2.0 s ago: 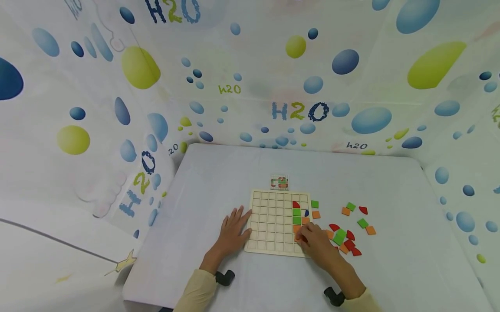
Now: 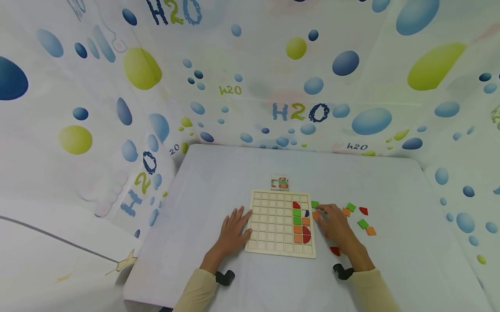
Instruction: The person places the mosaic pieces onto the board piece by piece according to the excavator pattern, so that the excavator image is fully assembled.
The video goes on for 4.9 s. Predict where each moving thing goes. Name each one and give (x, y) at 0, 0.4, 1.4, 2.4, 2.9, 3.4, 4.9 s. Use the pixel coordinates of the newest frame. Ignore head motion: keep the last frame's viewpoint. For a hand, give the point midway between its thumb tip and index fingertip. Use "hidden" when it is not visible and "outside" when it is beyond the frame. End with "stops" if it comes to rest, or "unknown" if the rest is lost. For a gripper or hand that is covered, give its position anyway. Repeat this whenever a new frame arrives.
orange square tile: (316, 215) (316, 214) (316, 214) (307, 204) (291, 204) stops
right hand: (310, 213) (310, 213) (309, 213) (299, 201) (283, 204) (282, 206) (323, 214)

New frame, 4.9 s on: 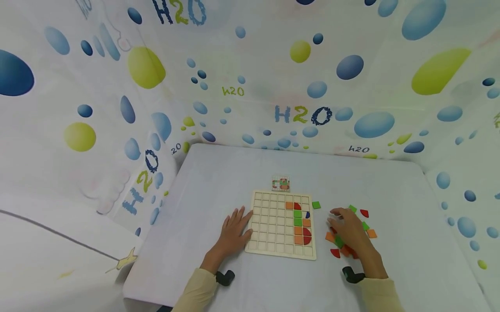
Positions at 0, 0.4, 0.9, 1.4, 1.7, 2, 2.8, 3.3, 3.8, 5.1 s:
red quarter-circle tile: hidden (335, 230) (335, 230) (334, 228) (334, 223) (335, 223) (329, 223) (326, 220) (323, 216) (291, 213)
right hand: (324, 216) (339, 224) (333, 228) (329, 230) (327, 226) (327, 224) (324, 223) (319, 220) (318, 218) (284, 215)

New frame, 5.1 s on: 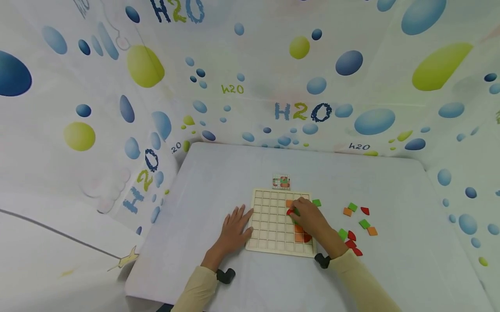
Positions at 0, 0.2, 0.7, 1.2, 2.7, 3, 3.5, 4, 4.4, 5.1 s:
green square tile: (352, 207) (352, 207) (352, 207) (352, 207) (352, 207) (352, 207) (351, 205) (347, 203) (345, 202) (324, 207)
right hand: (284, 213) (283, 214) (284, 212) (282, 213) (306, 210) (338, 207) (348, 207) (343, 205) (340, 202) (318, 206)

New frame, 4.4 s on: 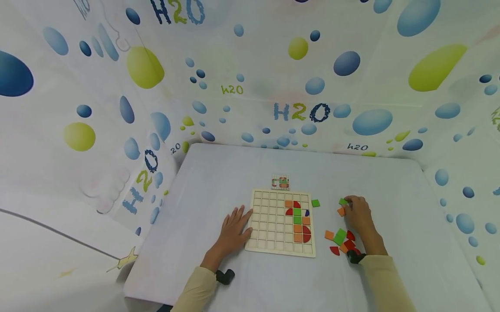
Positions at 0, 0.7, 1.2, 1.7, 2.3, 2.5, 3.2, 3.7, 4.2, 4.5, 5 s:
green square tile: (344, 202) (323, 207) (298, 218) (291, 218) stops
green square tile: (316, 203) (316, 203) (316, 203) (316, 203) (316, 203) (316, 203) (316, 203) (315, 204) (315, 203) (316, 203) (322, 211)
right hand: (339, 203) (317, 207) (292, 218) (284, 220) (282, 222) (283, 221) (311, 202) (309, 203) (308, 203) (310, 202) (315, 211)

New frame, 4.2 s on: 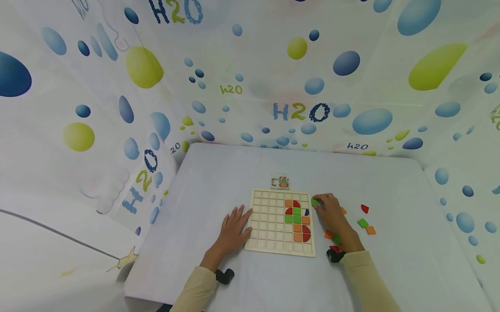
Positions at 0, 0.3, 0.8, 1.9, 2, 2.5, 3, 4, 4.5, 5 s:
green square tile: (315, 203) (316, 203) (321, 211) (289, 226) stops
right hand: (308, 202) (310, 202) (315, 210) (283, 230) (282, 230) (282, 230) (281, 231) (340, 209) (337, 212) (336, 212)

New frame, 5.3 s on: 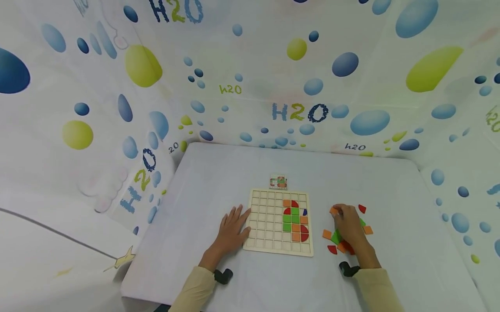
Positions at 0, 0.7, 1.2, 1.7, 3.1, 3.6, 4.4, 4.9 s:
orange square tile: (334, 211) (306, 221) (290, 233) (287, 236) stops
right hand: (328, 211) (299, 219) (282, 233) (280, 238) (317, 220) (364, 220) (362, 229) (364, 229)

